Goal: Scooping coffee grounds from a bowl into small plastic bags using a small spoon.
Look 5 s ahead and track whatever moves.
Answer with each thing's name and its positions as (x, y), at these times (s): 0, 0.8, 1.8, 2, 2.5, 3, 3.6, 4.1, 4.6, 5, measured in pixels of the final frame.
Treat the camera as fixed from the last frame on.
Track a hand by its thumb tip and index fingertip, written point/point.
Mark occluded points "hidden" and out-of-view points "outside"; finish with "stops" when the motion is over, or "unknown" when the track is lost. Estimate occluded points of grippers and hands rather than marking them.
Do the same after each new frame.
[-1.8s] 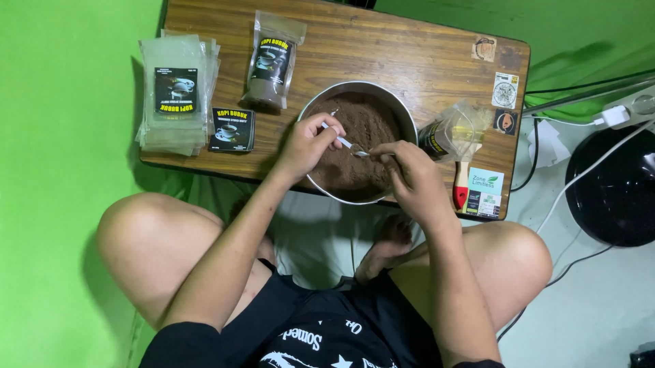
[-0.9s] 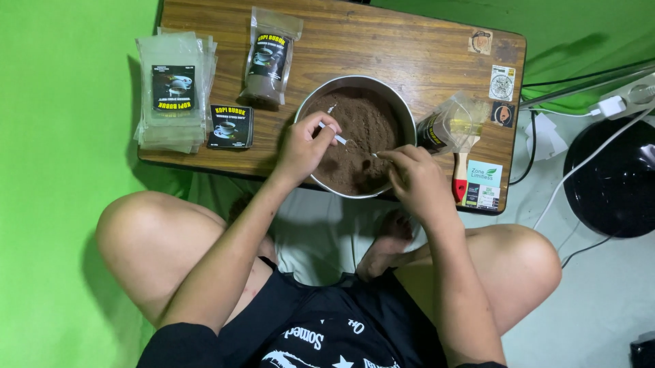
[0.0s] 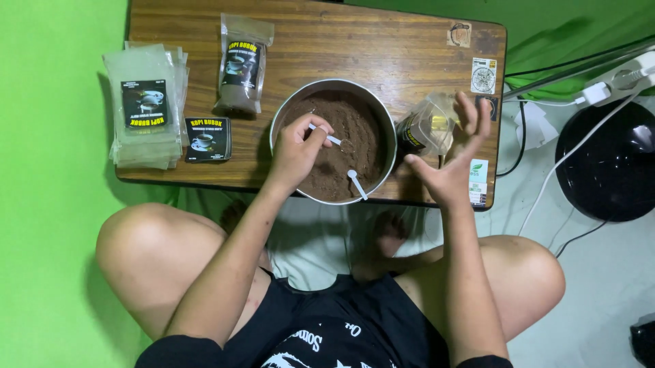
white plastic spoon: (332, 139) (383, 121) (317, 135) (312, 129) (308, 127) (313, 131) (318, 136) (316, 137) (314, 138) (318, 129)
small white measuring scoop: (357, 184) (357, 184) (357, 184) (357, 184) (357, 184) (357, 184) (357, 184) (357, 184) (353, 170) (353, 167)
open clear coffee pouch with black label: (427, 127) (397, 138) (420, 137) (416, 135) (423, 128) (424, 137) (419, 132) stops
left hand: (324, 132)/(334, 135) (368, 122)/(381, 117) (309, 133)/(321, 134) (303, 127)/(315, 126) (297, 126)/(312, 124) (304, 130)/(315, 129) (312, 133)/(320, 133) (316, 149)/(319, 148) (322, 149)/(323, 147) (312, 142)/(312, 138)
right hand: (400, 153)/(487, 98) (377, 147)/(392, 115) (390, 145)/(438, 102) (389, 142)/(423, 102) (401, 130)/(432, 102) (394, 146)/(441, 94) (387, 142)/(438, 96) (414, 157)/(476, 105) (353, 186)/(353, 166) (353, 191)/(353, 180)

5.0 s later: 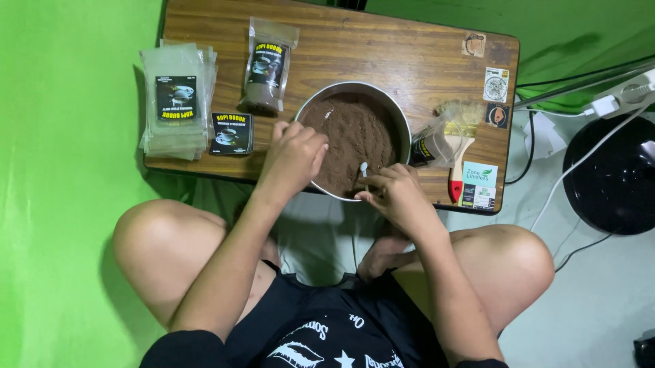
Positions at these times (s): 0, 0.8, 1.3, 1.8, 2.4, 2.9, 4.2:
white plastic spoon: (331, 136) (339, 121) (321, 156) (319, 143) (314, 136) (311, 131) (329, 136)
small white measuring scoop: (364, 174) (361, 119) (360, 161) (357, 159) (350, 109) hidden (348, 129)
left hand: (325, 147)/(325, 143) (335, 137)/(343, 129) (321, 166)/(325, 164) (313, 157)/(321, 149) (334, 118)/(339, 119) (319, 146)/(315, 146) (329, 133)/(328, 137)
right hand: (362, 198)/(363, 186) (356, 139)/(353, 131) (359, 165)/(358, 161) (359, 167)/(356, 159) (355, 130)/(348, 121) (360, 149)/(361, 148) (354, 140)/(350, 134)

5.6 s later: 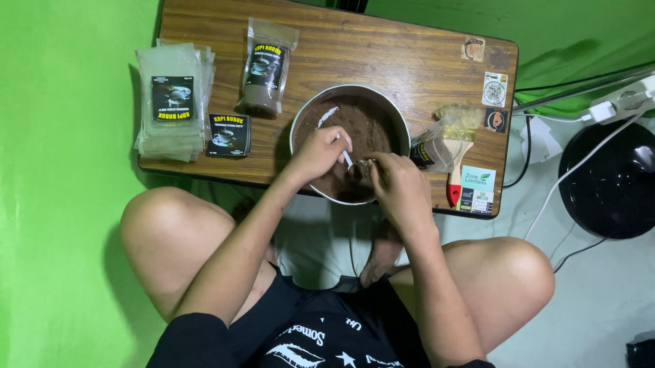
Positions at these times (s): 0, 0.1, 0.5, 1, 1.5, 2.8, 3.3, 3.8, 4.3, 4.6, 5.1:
white plastic spoon: (347, 157) (342, 149) (335, 143) (336, 147) (337, 152) (333, 140) (355, 134) (363, 130) (372, 124) (356, 140) (343, 143)
small white measuring scoop: (369, 162) (368, 159) (362, 158) (356, 156) (351, 158) (365, 192) (367, 186) stops
open clear coffee pouch with black label: (438, 147) (438, 147) (438, 147) (438, 147) (438, 147) (438, 147) (436, 142) (410, 151) (443, 147) (436, 140) (432, 132)
left hand: (344, 144)/(350, 152) (339, 135)/(346, 142) (331, 129)/(340, 135) (332, 134)/(340, 140) (335, 138)/(342, 146) (331, 126)/(338, 133) (353, 119)/(361, 127) (405, 142)/(413, 138) (364, 120)/(373, 120) (352, 133)/(359, 136) (341, 139)/(347, 142)
right hand: (374, 165)/(369, 160) (379, 162)/(369, 155) (380, 162)/(368, 154) (376, 162)/(364, 155) (368, 160)/(359, 160) (370, 202)/(371, 188) (407, 156)/(470, 105) (392, 154)/(405, 122) (420, 151)/(479, 111) (417, 143)/(441, 118) (409, 149)/(442, 114)

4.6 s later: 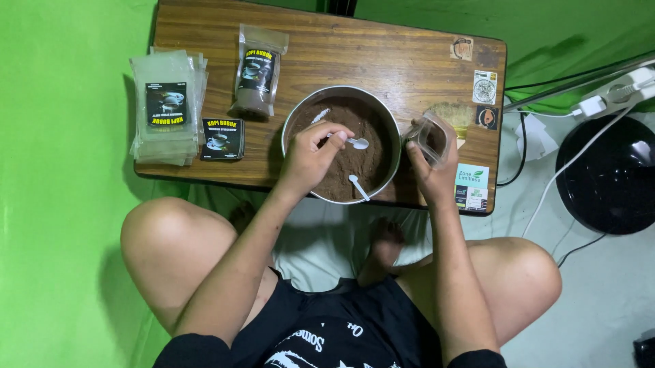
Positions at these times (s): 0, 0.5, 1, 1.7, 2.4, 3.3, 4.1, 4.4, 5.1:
white plastic spoon: (350, 141) (337, 145) (342, 148) hidden hidden hidden hidden hidden (331, 110)
small white measuring scoop: (359, 187) (359, 187) (359, 187) (359, 187) (359, 187) (359, 187) (356, 183) (352, 183) (349, 108)
left hand: (346, 134)/(353, 138) (335, 141)/(341, 143) (340, 146)/(343, 147) (342, 149)/(344, 148) (333, 151)/(335, 151) (333, 154)/(333, 153) (328, 166)/(319, 171) (334, 169)/(329, 172) (330, 122)/(335, 114)
right hand: (412, 143)/(435, 118) (404, 149)/(436, 113) (411, 147)/(456, 100) (410, 147)/(442, 114) (402, 141)/(431, 115) (404, 146)/(447, 106) (363, 197)/(362, 184) (360, 204)/(358, 197) (352, 134)/(350, 124)

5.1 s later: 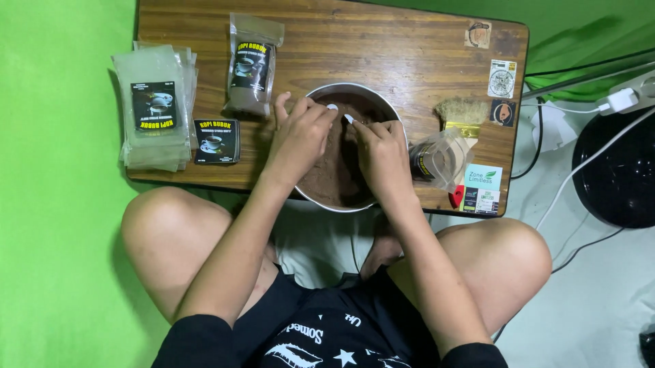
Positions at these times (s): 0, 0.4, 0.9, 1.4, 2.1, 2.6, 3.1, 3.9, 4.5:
white plastic spoon: (331, 108) (334, 140) hidden hidden (323, 112) (322, 118) hidden hidden (336, 111)
small white measuring scoop: (350, 120) (352, 156) (357, 201) (347, 171) (350, 113) (369, 133) (343, 185) hidden hidden
left hand: (330, 122)/(336, 113) (337, 158)/(340, 148) (330, 190)/(334, 187) (330, 166)/(340, 160) (331, 130)/(338, 127) (326, 133)/(324, 132) (335, 178)/(327, 182) (328, 150)/(328, 156) (337, 126)/(342, 122)
right hand: (354, 136)/(352, 125) (351, 167)/(351, 159) (364, 195)/(364, 188) (355, 169)/(351, 161) (350, 129)/(350, 119) (361, 143)/(366, 144) (349, 180)/(354, 175) (346, 152)/(345, 144) (347, 122)/(343, 111)

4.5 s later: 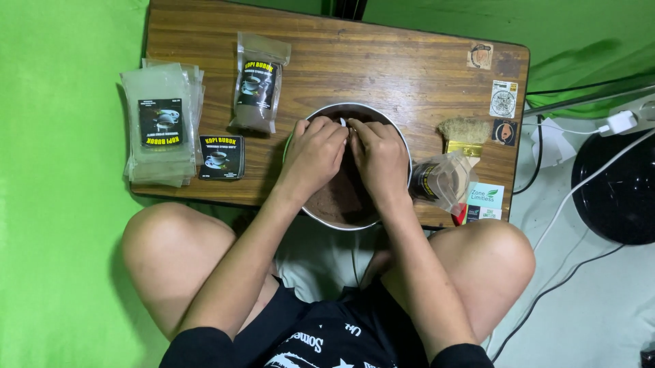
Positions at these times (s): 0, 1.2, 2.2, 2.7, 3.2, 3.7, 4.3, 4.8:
white plastic spoon: (343, 123) hidden hidden (335, 125) (333, 163) (331, 203) hidden hidden
small white measuring scoop: hidden hidden (355, 140) (364, 130) (362, 162) (361, 194) (349, 165) (350, 148)
left hand: (344, 138)/(349, 134) (329, 196)/(319, 202) (338, 148)/(346, 141) (334, 140)/(341, 132) (320, 176)/(312, 180) (328, 199)/(321, 206) (328, 165)/(333, 162) (335, 146)/(331, 150)
right hand: (355, 134)/(350, 124) (365, 195)/(368, 190) (359, 147)/(356, 137) (362, 144)/(359, 135) (371, 175)/(373, 174) (365, 203)/(364, 195) (357, 172)/(353, 161) (357, 154)/(354, 147)

